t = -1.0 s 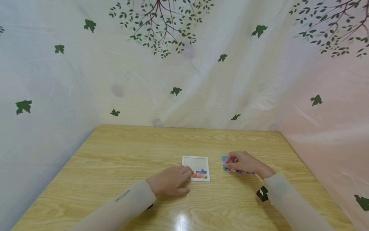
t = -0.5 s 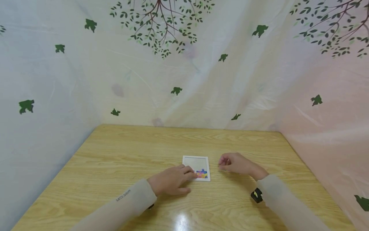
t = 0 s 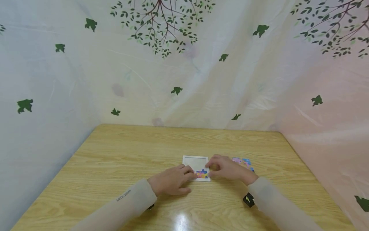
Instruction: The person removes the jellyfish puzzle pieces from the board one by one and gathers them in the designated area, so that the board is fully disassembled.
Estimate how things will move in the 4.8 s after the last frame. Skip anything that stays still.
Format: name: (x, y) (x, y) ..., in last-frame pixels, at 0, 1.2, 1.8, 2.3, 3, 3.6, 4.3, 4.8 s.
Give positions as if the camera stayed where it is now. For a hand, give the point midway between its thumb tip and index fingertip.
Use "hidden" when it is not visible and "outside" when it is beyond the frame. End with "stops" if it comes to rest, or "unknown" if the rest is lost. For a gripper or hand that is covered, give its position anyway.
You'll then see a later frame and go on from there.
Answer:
blue and orange corner puzzle piece: (203, 174) (205, 173) (242, 175) (253, 179) (251, 179) (253, 181) stops
left hand: (195, 183) (195, 183) (195, 182) (195, 183) (194, 180) (193, 181) (192, 182) (187, 183)
right hand: (207, 171) (206, 171) (243, 172) (253, 177) (251, 176) (243, 169) (204, 173) (196, 173)

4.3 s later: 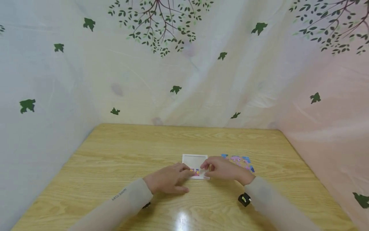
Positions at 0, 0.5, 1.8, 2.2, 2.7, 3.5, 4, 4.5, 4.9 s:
pink and orange edge puzzle piece: (196, 173) (194, 172) (228, 172) (242, 176) stops
left hand: (192, 181) (187, 182) (187, 183) (187, 183) (187, 184) (187, 183) (187, 183) (185, 183) (183, 184)
right hand: (204, 172) (196, 172) (227, 171) (243, 176) (241, 176) (241, 175) (240, 175) (216, 170) (190, 172)

